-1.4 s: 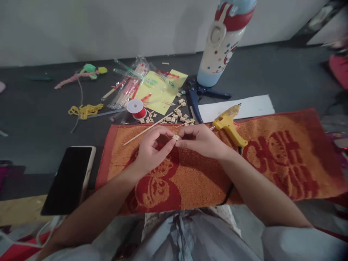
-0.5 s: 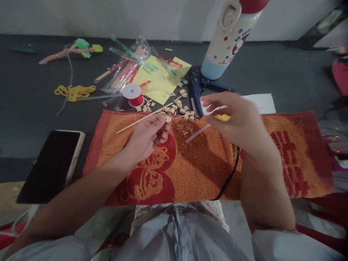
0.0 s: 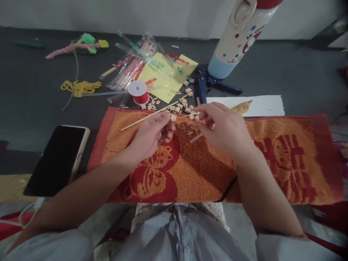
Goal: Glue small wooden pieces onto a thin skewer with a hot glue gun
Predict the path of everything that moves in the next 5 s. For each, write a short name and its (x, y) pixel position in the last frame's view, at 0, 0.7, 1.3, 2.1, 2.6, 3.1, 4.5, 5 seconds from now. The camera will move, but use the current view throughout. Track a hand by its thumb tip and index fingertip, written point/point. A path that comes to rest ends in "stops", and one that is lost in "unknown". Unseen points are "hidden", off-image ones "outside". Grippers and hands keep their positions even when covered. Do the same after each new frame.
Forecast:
small glued bundle of wooden pieces: (173, 117) (180, 128) stops
left hand: (172, 114)/(169, 124) (181, 133)/(182, 127) (179, 131)/(182, 124) (179, 132)/(182, 135) (179, 132)/(180, 133) (179, 129)/(178, 129) (177, 130)/(182, 129) (175, 131)/(182, 130)
right hand: (196, 121)/(195, 119) (183, 130)/(181, 126) (182, 130)/(181, 130) (188, 128)/(181, 133) (188, 128)/(182, 133) (183, 127)/(181, 129) (185, 127)/(178, 131) (187, 128)/(180, 132)

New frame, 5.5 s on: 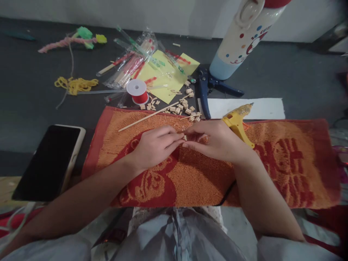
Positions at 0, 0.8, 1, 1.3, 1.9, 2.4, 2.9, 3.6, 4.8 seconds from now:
yellow hot glue gun: (235, 120) (235, 120) (235, 120) (235, 120) (235, 120) (235, 120) (235, 120) (244, 118) (269, 89)
small glued bundle of wooden pieces: (184, 138) (178, 111) (178, 111) (178, 111) (178, 111) (178, 111) hidden hidden hidden
left hand: (183, 141)/(185, 138) (182, 141)/(178, 143) (182, 140)/(177, 143) (167, 133)/(169, 129) (154, 126)/(161, 122) (156, 128)/(162, 124) (162, 131)/(169, 135) (164, 131)/(172, 133) (156, 102)/(154, 104)
right hand: (184, 143)/(189, 143) (204, 115)/(201, 102) (206, 113)/(204, 110) (204, 116)/(201, 115) (173, 139)/(164, 134) (193, 121)/(184, 121) (189, 125)/(186, 124) (233, 125)/(236, 126) (244, 102)/(223, 104)

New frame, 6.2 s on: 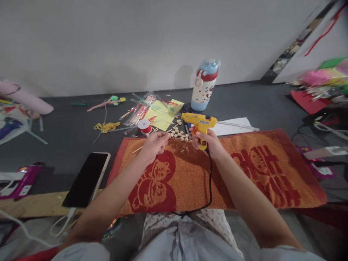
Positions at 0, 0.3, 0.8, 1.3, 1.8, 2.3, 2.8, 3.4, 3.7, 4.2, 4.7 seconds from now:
yellow hot glue gun: (201, 123) (196, 125) (194, 128) (193, 130) (190, 132) (198, 128) (189, 135) (189, 135) (188, 136) (193, 134) (184, 136)
small wooden piece: (169, 134) (173, 139) (179, 144) (180, 145) (179, 147) (165, 135) (160, 134) (160, 135) (161, 135) (155, 132) (150, 133)
left hand: (169, 134)/(169, 139) (176, 138)/(169, 144) (182, 144)/(176, 148) (182, 144)/(176, 149) (181, 146)/(177, 150) (165, 135)/(162, 140) (162, 133)/(159, 137) (162, 134)/(160, 137) (163, 134)/(160, 137) (156, 131)/(156, 135) (150, 131)/(154, 136)
right hand: (197, 134)/(193, 131) (181, 145)/(184, 132) (177, 146)/(181, 130) (178, 147)/(182, 135) (177, 150)/(180, 137) (196, 136)/(191, 138) (189, 144)/(185, 149) (189, 145)/(187, 152) (188, 145)/(187, 153) (192, 145)/(188, 150) (182, 145)/(185, 148)

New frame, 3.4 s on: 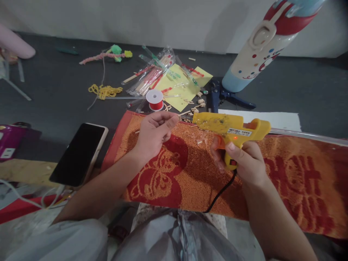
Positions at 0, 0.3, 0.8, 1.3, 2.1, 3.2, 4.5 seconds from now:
yellow hot glue gun: (233, 130) (231, 130) (238, 128) (212, 129) (211, 126) (210, 120) (209, 122)
small wooden piece: (179, 117) (179, 118) (171, 111) (162, 112) (172, 119) (168, 109) (170, 113)
left hand: (183, 117)/(177, 120) (183, 117)/(177, 120) (173, 110)/(170, 115) (163, 109)/(166, 115) (176, 119)/(174, 121) (170, 109)/(167, 112) (170, 112)/(169, 114)
right hand: (226, 144)/(214, 150) (225, 145)/(213, 152) (229, 144)/(215, 147) (209, 138)/(209, 142) (207, 130)/(199, 133) (205, 133)/(200, 140) (202, 134)/(201, 152)

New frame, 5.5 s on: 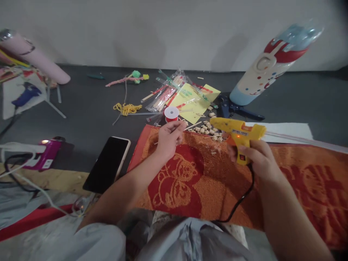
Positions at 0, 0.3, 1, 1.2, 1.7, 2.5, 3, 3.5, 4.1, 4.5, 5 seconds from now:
yellow hot glue gun: (240, 133) (260, 138) (258, 135) stops
small wooden piece: (186, 123) (189, 127) (205, 149) (205, 152) (205, 151) (206, 151) (206, 151) (206, 151) (207, 151) (202, 139) (200, 134)
small wooden piece: hidden hidden hidden hidden hidden hidden hidden hidden (196, 123) (219, 133) (213, 134)
left hand: (189, 123)/(185, 126) (192, 126)/(188, 128) (208, 151)/(203, 152) (209, 154)/(205, 154) (208, 152)/(205, 154) (208, 152)/(205, 153) (209, 151)/(205, 153) (209, 152)/(206, 153) (209, 152)/(204, 152) (205, 139)/(200, 140) (201, 135)/(197, 136)
right hand: (235, 146)/(234, 154) (256, 153)/(258, 141) (214, 124)/(212, 127) (194, 121)/(194, 123) (185, 119)/(186, 122) (187, 124)/(183, 126) (182, 122)/(177, 124) (182, 124)/(179, 125) (197, 124)/(197, 124) (219, 134)/(220, 134) (213, 133)/(213, 134)

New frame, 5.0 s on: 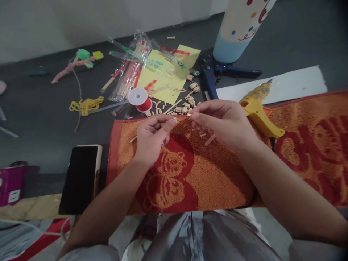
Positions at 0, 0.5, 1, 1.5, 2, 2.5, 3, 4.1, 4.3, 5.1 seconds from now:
small wooden piece: (175, 120) (177, 119) (177, 120) (178, 122) (174, 120) (173, 123) (176, 124) (178, 127) (182, 126) (184, 130)
small wooden piece: (190, 115) (180, 119) (179, 120) (180, 122) (175, 120) (174, 123) (177, 124) (179, 127) (183, 126) (185, 130)
left hand: (176, 120)/(174, 122) (176, 121)/(175, 120) (176, 122)/(176, 121) (178, 122)/(177, 123) (174, 119)/(172, 123) (173, 123)/(172, 126) (175, 123)/(174, 126) (183, 127)/(180, 128) (176, 119)/(183, 125) (186, 131)/(181, 131)
right hand: (189, 115)/(191, 116) (181, 121)/(183, 119) (180, 123)/(184, 120) (178, 124)/(182, 123) (188, 113)/(191, 119) (190, 135)/(196, 140) (191, 130)/(195, 131) (181, 130)/(179, 126) (184, 129)/(182, 126) (187, 130)/(181, 130)

